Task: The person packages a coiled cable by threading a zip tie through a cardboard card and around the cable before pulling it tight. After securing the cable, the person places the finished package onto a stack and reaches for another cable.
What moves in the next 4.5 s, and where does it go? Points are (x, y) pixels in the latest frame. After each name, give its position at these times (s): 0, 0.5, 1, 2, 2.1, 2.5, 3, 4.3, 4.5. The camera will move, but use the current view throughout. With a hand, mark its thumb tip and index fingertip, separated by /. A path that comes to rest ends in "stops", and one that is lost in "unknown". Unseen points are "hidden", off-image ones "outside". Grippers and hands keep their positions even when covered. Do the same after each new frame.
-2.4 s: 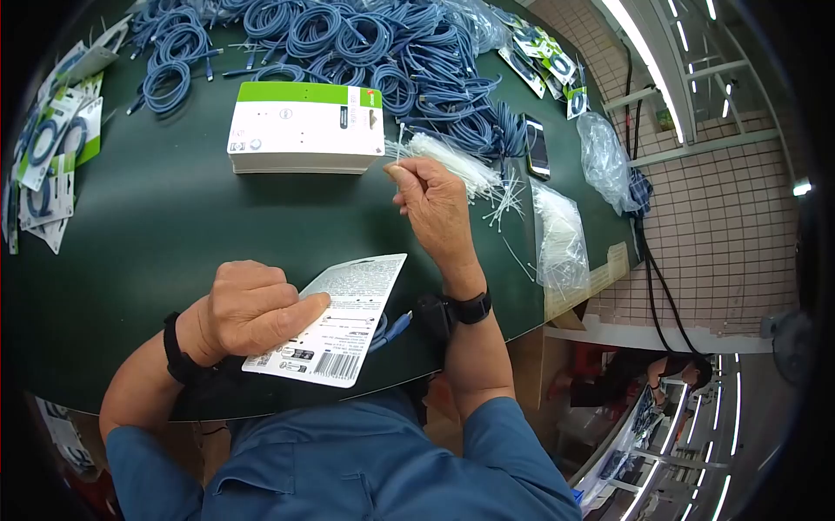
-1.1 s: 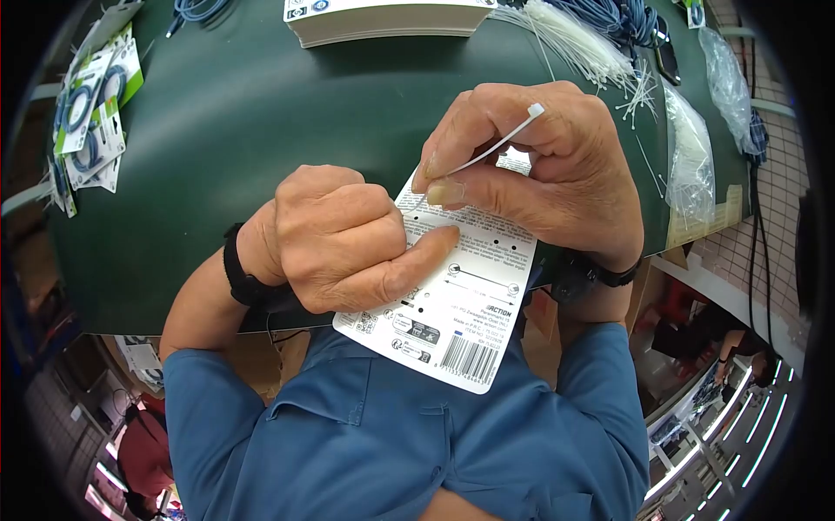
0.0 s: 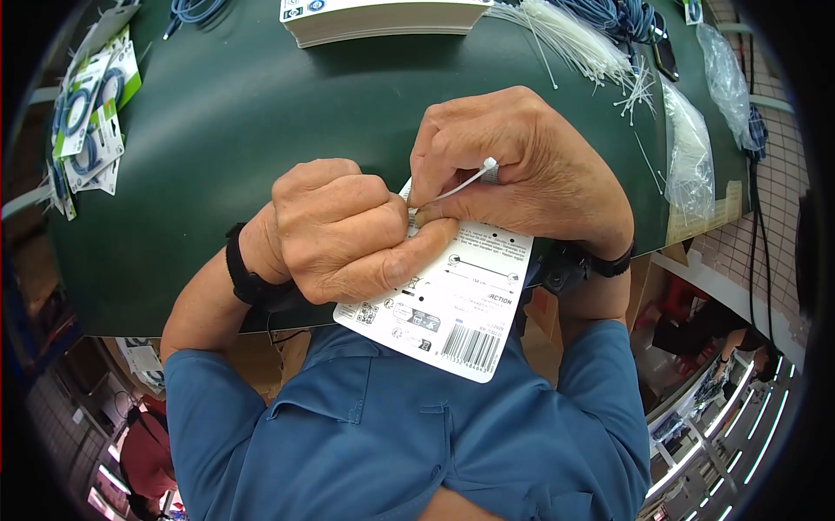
green and white packaging card: (441, 280) (445, 255) outside outside outside outside outside outside outside
coiled blue cable: hidden (536, 262) outside outside outside outside outside outside outside
white zip tie: (457, 188) (429, 140) (364, 89) (422, 77) (422, 68) (455, 97) (469, 73) (469, 112) (470, 116)
left hand: (402, 251)/(437, 227) (423, 232)/(453, 199) outside outside outside outside outside outside outside
right hand: (435, 210)/(435, 201) (439, 174)/(434, 152) (538, 41)/(570, 24) (425, 117)/(427, 111) (428, 104)/(427, 97) (453, 64)/(455, 54) (472, 46)/(479, 35) (468, 74)/(484, 62) (469, 81)/(486, 65)

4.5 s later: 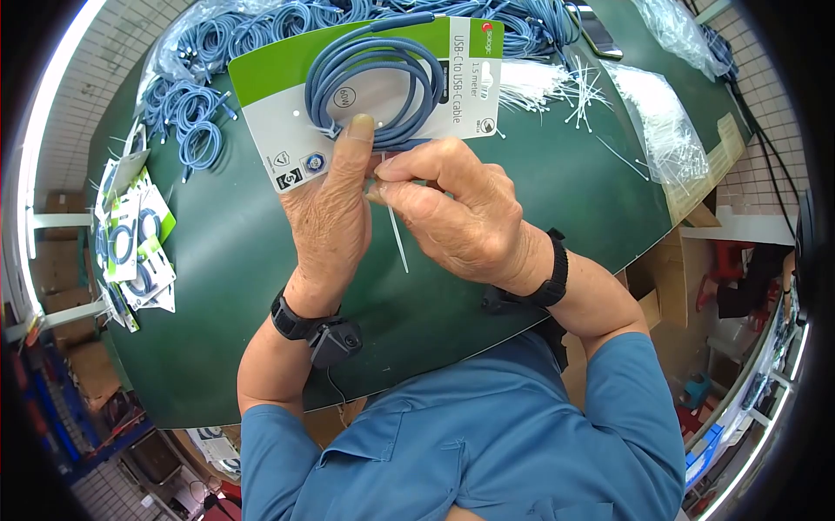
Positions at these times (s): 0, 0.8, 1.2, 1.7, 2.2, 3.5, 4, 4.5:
green and white packaging card: (372, 91) (365, 88) (374, 95) (403, 109) (390, 101) hidden (382, 99) (378, 99)
coiled blue cable: (373, 87) (365, 86) (376, 90) (401, 101) (399, 100) hidden (395, 99) (394, 98)
white zip tie: (395, 224) (408, 219) (419, 217) (423, 98) (404, 118) (408, 166) (403, 172) (401, 170)
left hand: (361, 122)/(325, 89) (351, 124)/(330, 91) (356, 125)/(324, 88) (388, 132)/(378, 106) (388, 132)/(384, 112) unknown
right hand: (392, 194)/(387, 188) (383, 196)/(394, 194) (381, 192)/(400, 182) (411, 125)/(417, 114) (413, 141)/(389, 135) (413, 143)/(411, 142) (404, 144)/(399, 142) (406, 157)/(397, 151)

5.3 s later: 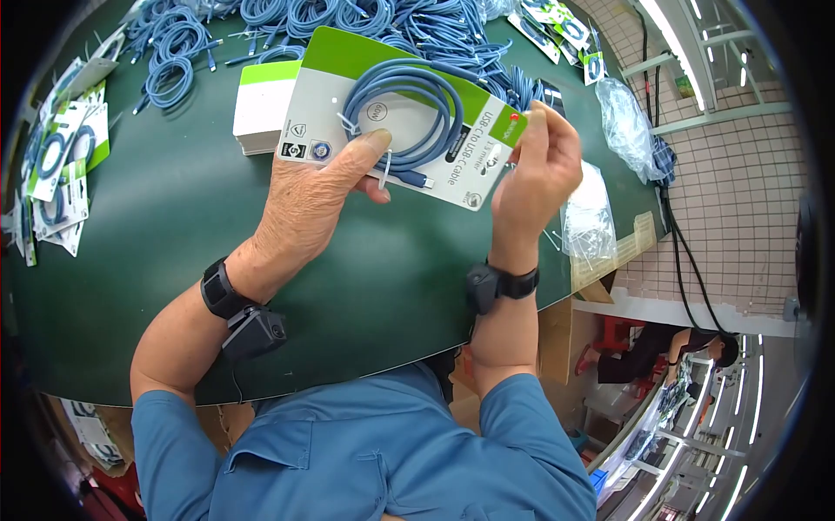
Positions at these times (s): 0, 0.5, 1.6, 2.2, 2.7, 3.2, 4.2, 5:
green and white packaging card: (395, 117) (414, 141) (419, 179) (397, 165) (345, 161) (348, 178) (356, 181) (359, 182)
coiled blue cable: (403, 117) (419, 139) (419, 193) (387, 172) (326, 165) (333, 185) (350, 183) (358, 185)
white zip tie: (385, 169) (394, 189) hidden hidden (348, 206) (336, 210) (349, 207) (351, 203)
left hand: (380, 140)/(372, 112) (399, 160)/(391, 134) (407, 192)/(406, 153) (385, 183)/(386, 148) (330, 181)/(322, 143) (306, 190)/(322, 126) (327, 179)/(347, 150) (331, 177)/(343, 164)
right hand: (517, 123)/(535, 110) (451, 144)/(403, 139) (427, 140)/(424, 133) (478, 136)/(469, 149) (410, 159)/(408, 145) (396, 163)/(399, 159) (377, 165)/(393, 153) (382, 171)/(398, 160)

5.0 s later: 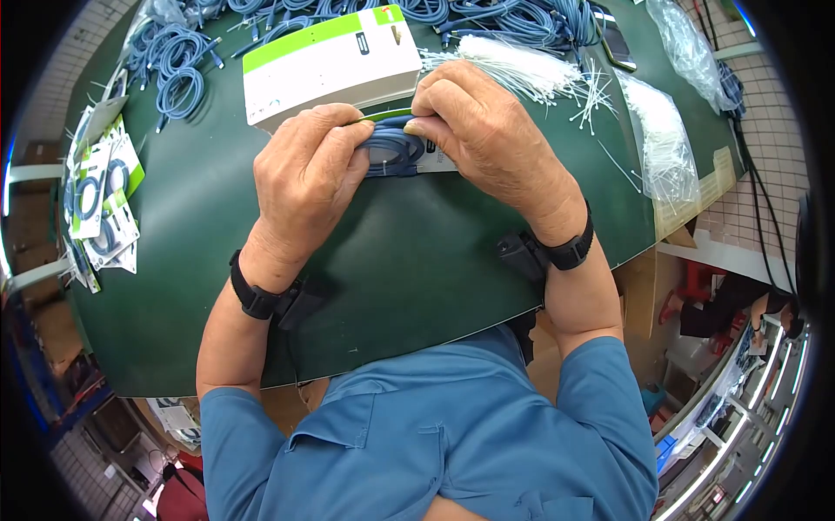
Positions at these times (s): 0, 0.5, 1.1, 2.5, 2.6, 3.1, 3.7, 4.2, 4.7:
green and white packaging card: (389, 143) (388, 144) (404, 145) (445, 188) (448, 190) (446, 189) (448, 189) (450, 188) (445, 193)
coiled blue cable: (389, 147) (391, 151) (392, 155) (436, 195) stops
white zip tie: (385, 169) (383, 169) (385, 118) (435, 152) (434, 152) (431, 158) (431, 163) hidden hidden
white zip tie: hidden hidden hidden (472, 71) (466, 69) (437, 108) (424, 120) (424, 147) (429, 189)
left hand: (359, 143)/(365, 128) (357, 152)/(367, 134) (355, 157)/(360, 142) (402, 191)/(408, 183) (404, 189)/(406, 184) (407, 190)/(406, 186) (401, 196)/(406, 186) (399, 194)/(405, 187) (407, 192)/(406, 195)
right hand: (413, 126)/(428, 110) (419, 135)/(432, 125) (476, 84)/(489, 78) (460, 89)/(448, 80) (459, 86)/(450, 80) (431, 98)/(429, 99) (412, 123)/(414, 124) (413, 142)/(411, 143) (416, 151)/(406, 154)

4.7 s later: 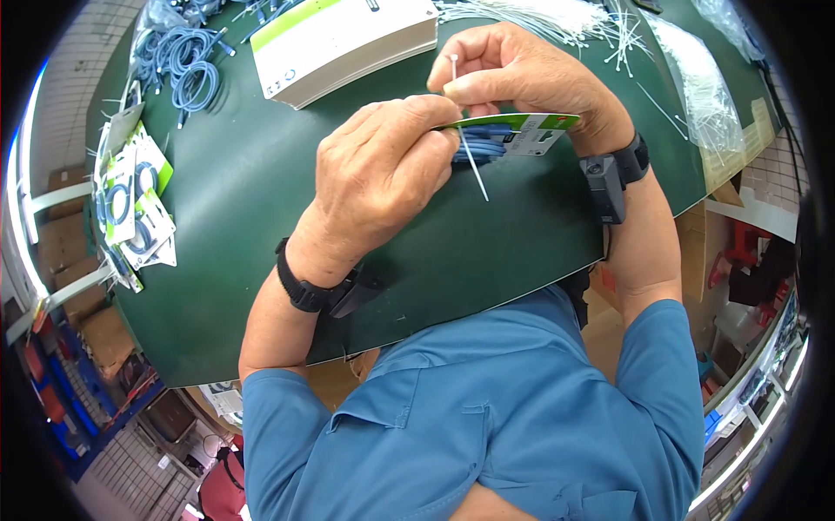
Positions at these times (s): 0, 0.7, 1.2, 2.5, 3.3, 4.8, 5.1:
green and white packaging card: (483, 138) (478, 147) (444, 149) (455, 164) (455, 162) (424, 139) (424, 139)
coiled blue cable: (478, 145) (468, 157) (442, 152) (453, 158) (450, 154) (416, 137) (417, 138)
white zip tie: hidden hidden (454, 178) (471, 188) (469, 188) (439, 173) (441, 174)
white zip tie: (465, 137) (440, 106) (423, 85) (422, 89) (422, 87) (400, 105) (403, 105)
left hand: (440, 142)/(440, 143) (432, 149)/(436, 139) (416, 132)/(413, 116) (420, 145)/(420, 129) (420, 140)/(419, 128) (376, 124)/(400, 87) (377, 125)/(403, 86)
right hand: (444, 96)/(435, 102) (445, 112)/(438, 107) (430, 105)/(421, 83) (406, 84)/(418, 72) (425, 84)/(408, 78) (423, 131)/(423, 140) (423, 131)/(424, 135)

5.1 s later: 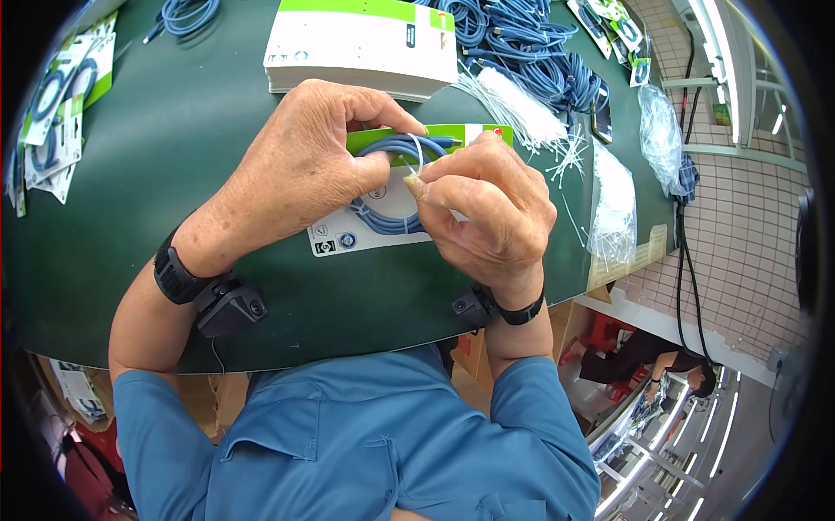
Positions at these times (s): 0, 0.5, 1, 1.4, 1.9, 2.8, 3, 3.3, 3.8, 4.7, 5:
green and white packaging card: (404, 189) (402, 189) (407, 189) (441, 207) (443, 195) (441, 207) (440, 203) (436, 199) (413, 110) (408, 143) (407, 147)
coiled blue cable: (398, 185) (397, 185) (399, 187) (425, 207) (419, 195) (429, 205) (428, 201) (420, 198) (391, 124) (397, 150) (395, 154)
white zip tie: (406, 225) (405, 225) (405, 224) (429, 257) (426, 243) hidden hidden hidden (416, 149) hidden hidden
white zip tie: (419, 156) (406, 154) (411, 154) (427, 167) (416, 152) (420, 168) (417, 167) (412, 153) (361, 96) (383, 125) (383, 128)
left hand: (369, 156)/(409, 133) (380, 161)/(412, 137) (380, 159)/(413, 132) (390, 179)/(438, 156) (385, 162)/(433, 140) (408, 215)/(451, 185) (408, 208)/(444, 180) (401, 194)/(433, 179) (373, 108)/(381, 61) (384, 142)/(392, 92) (387, 144)/(398, 95)
right hand: (416, 184)/(434, 195) (411, 185)/(413, 191) (432, 167)/(441, 174) (457, 125)/(449, 108) (486, 189)/(461, 137) (430, 146)/(426, 143) (428, 148)/(424, 143) (423, 154)/(419, 152) (498, 105)/(526, 85) (420, 129)/(424, 109) (413, 131)/(424, 119)

